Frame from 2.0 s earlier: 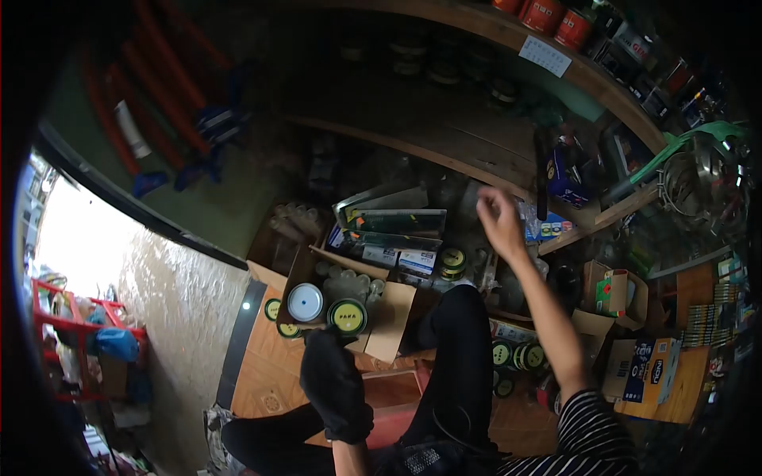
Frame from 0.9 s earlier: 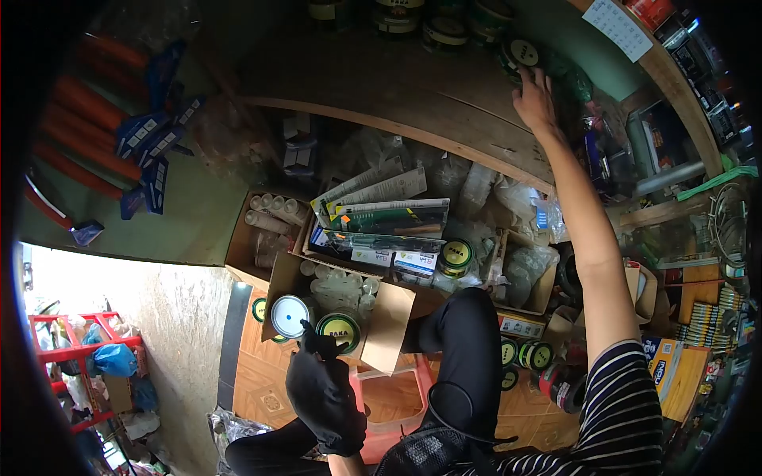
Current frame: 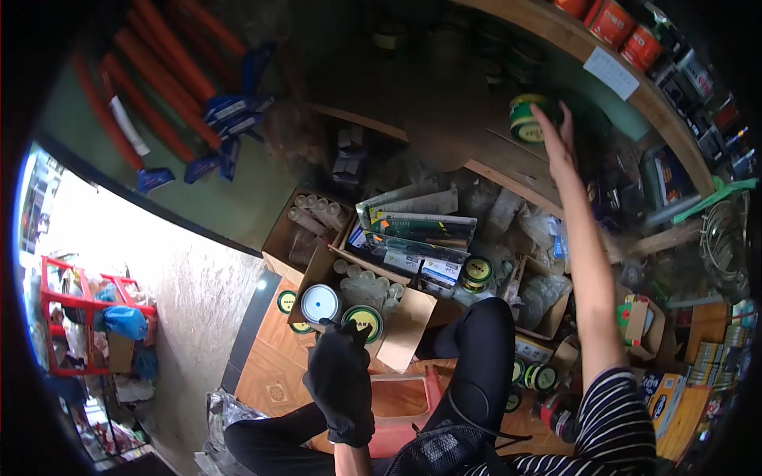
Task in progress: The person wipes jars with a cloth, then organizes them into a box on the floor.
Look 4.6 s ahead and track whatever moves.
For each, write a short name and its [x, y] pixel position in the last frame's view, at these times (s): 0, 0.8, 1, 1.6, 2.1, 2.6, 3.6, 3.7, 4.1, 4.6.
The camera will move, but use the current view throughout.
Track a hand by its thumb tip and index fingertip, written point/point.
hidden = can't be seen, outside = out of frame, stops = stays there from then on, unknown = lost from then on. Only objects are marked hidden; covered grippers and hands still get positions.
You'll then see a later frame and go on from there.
green and yellow PAKA tin: [529, 118] outside outside outside outside outside outside outside outside outside
black cloth: [341, 383] [357, 442] [345, 442] [345, 443] [327, 460] [347, 471] [348, 474] [352, 468] [328, 441] [332, 468]
left hand: [355, 349]/[353, 342] [359, 443]/[341, 418] [334, 452]/[332, 425] [367, 472]/[341, 448] outside/[300, 454] outside/[336, 469] outside/[312, 461] outside/[317, 453] [330, 463]/[330, 437] outside/[341, 459]
right hand: [536, 109]/[561, 104] [355, 460]/[369, 409] outside/[356, 438] outside/[366, 430] outside/[330, 445] outside/[382, 466] outside/[352, 458] outside/[357, 450] outside/[339, 475] outside/[349, 474]

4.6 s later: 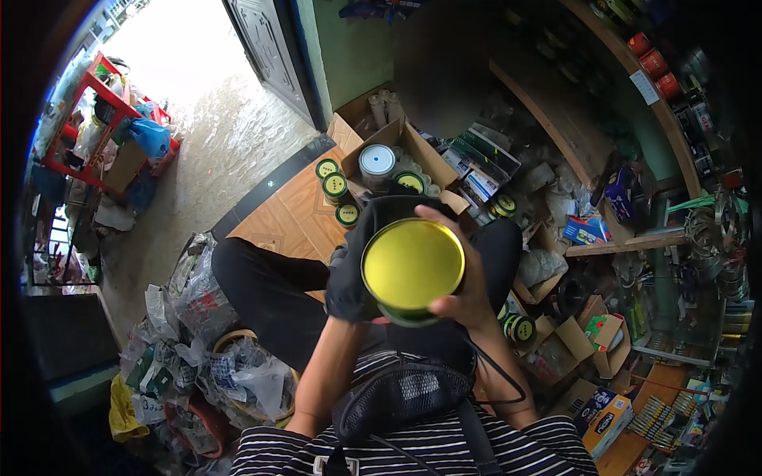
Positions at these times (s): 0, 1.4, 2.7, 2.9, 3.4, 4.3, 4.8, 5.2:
green and yellow PAKA tin: [412, 270] [517, 258] [564, 266] [565, 262] [554, 252] [529, 263] [523, 267] [536, 265]
black cloth: [357, 262] [379, 272] [427, 239] [427, 239] [427, 238] [420, 213] [431, 219] [442, 238]
left hand: [407, 248]/[408, 212] [415, 258]/[422, 228] [461, 260]/[460, 269] [436, 254]/[427, 249] [428, 240]/[417, 238] [447, 203]/[443, 191] [417, 196]/[425, 159] [474, 239]/[470, 221]
right hand: [413, 313]/[427, 208] [568, 283]/[551, 227] [598, 290]/[577, 249] [599, 284]/[580, 251] [588, 265]/[570, 243] [575, 281]/[555, 241] [569, 288]/[549, 244] [576, 286]/[554, 249]

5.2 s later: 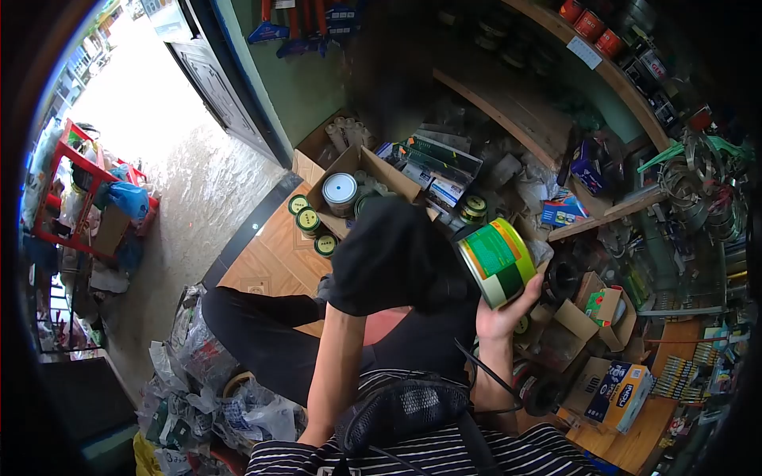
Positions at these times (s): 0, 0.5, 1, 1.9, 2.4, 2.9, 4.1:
green and yellow PAKA tin: [497, 262] [440, 243] [399, 260] [400, 275] [404, 285] [406, 282] [403, 244]
black cloth: [391, 256] [368, 276] [379, 224] [394, 236] [415, 242] [430, 247] [356, 281]
left hand: [423, 250]/[415, 234] [411, 246]/[398, 211] [412, 230]/[399, 187] [389, 264]/[404, 246] [380, 283]/[391, 252] [410, 285]/[400, 262] [401, 270]/[384, 232]
right hand: [541, 274]/[513, 242] [445, 300]/[508, 207] [378, 301]/[455, 218] [432, 241]/[421, 252] [445, 235]/[444, 256] [467, 222]/[463, 246] [393, 254]/[421, 207]

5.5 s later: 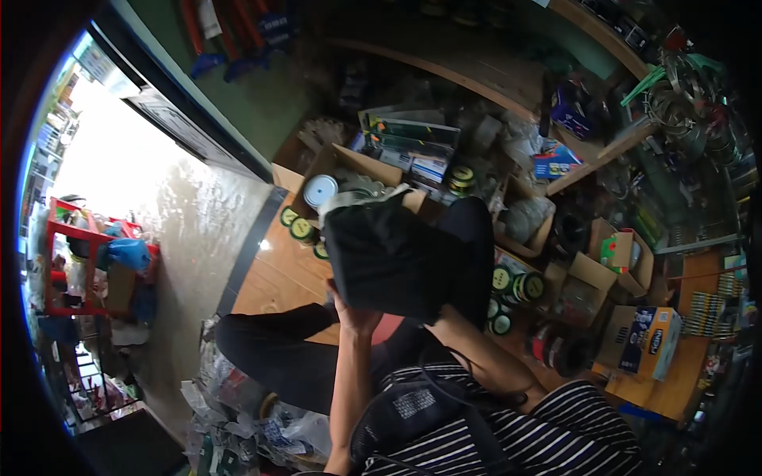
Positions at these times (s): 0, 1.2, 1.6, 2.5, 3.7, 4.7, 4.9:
green and yellow PAKA tin: [363, 269] [317, 281] [346, 287] [380, 302] [351, 289] [341, 277] [364, 283]
black cloth: [387, 259] [321, 280] [351, 275] [347, 278] [376, 279] [348, 311] [417, 302]
left hand: [326, 275]/[352, 248] [287, 289]/[309, 258] [305, 281]/[340, 251] [363, 317]/[361, 272] [323, 291]/[349, 263] [363, 275]/[338, 259] [365, 309]/[343, 251]
right hand: [384, 284]/[383, 243] [339, 295]/[329, 250] [371, 251]/[362, 248] [391, 235]/[354, 231] [368, 262]/[365, 243] [339, 247]/[360, 209] [374, 218]/[341, 242]

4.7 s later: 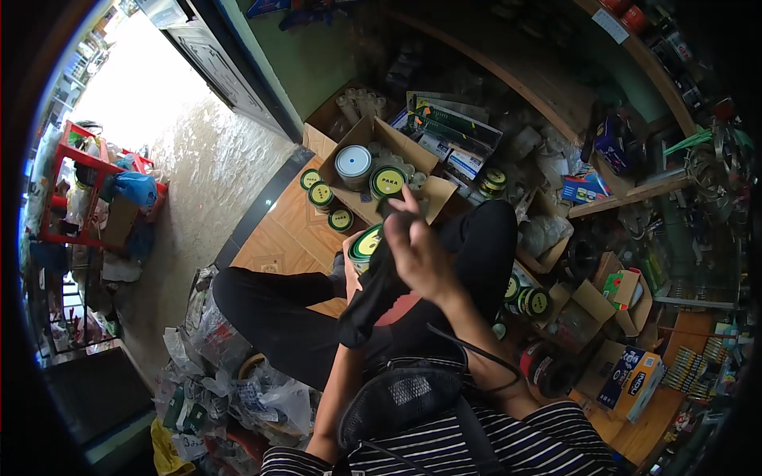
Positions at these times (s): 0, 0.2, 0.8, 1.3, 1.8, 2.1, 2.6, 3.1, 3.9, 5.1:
green and yellow PAKA tin: [370, 253] [404, 266] [408, 286] [376, 247] [380, 264] [355, 257] [298, 256] [304, 250] [322, 233] [348, 245]
black cloth: [377, 292] [443, 295] [455, 274] [403, 243] [407, 258] [408, 263] [393, 261] [390, 255] [266, 253] [388, 229]
left hand: [395, 257]/[370, 234] [405, 293]/[384, 228] [382, 306]/[401, 245] [357, 260]/[365, 223] [330, 270]/[385, 231] [301, 265]/[354, 228] [259, 268]/[301, 227] [262, 258]/[302, 234] [277, 242]/[310, 200] [323, 246]/[345, 207]
right hand: [387, 223]/[408, 189] [420, 200]/[376, 217] [442, 183]/[408, 211] [414, 251]/[393, 214] [403, 244]/[398, 208] [415, 221]/[403, 221] [394, 267]/[391, 263] [380, 270]/[382, 268] [316, 274]/[304, 223] [401, 260]/[396, 240]

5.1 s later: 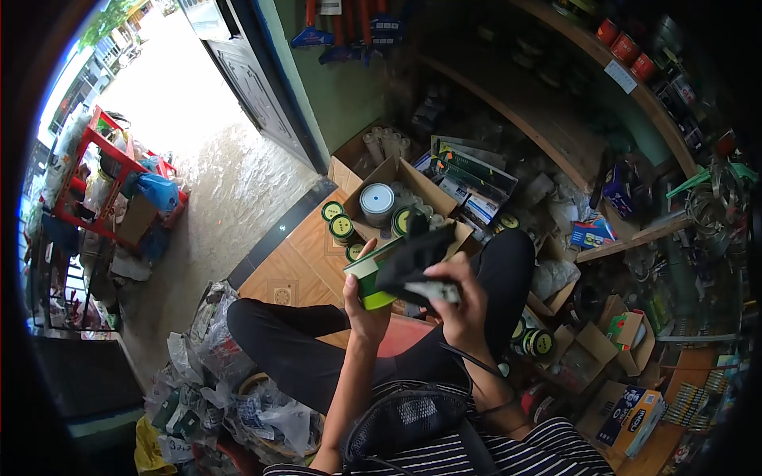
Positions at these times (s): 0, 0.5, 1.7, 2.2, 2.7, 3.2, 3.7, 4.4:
green and yellow PAKA tin: [376, 276] [392, 271] [391, 275] [392, 280] [396, 277] [402, 281] [390, 278] [389, 280]
black cloth: [417, 264] [421, 285] [471, 278] [408, 297] [451, 288] [446, 274] [428, 276] [408, 288]
left hand: [355, 275]/[374, 242] [380, 283]/[374, 234] [348, 279]/[377, 237] [370, 281]/[391, 247] [393, 286]/[379, 238] [394, 281]/[379, 238] [372, 265]/[362, 239] [370, 271]/[385, 247]
right hand: [426, 292]/[424, 275] [433, 267]/[429, 236] [490, 240]/[466, 225] [405, 278]/[438, 230] [428, 245]/[422, 221] [432, 231]/[408, 228] [404, 242]/[396, 223] [415, 247]/[410, 222]

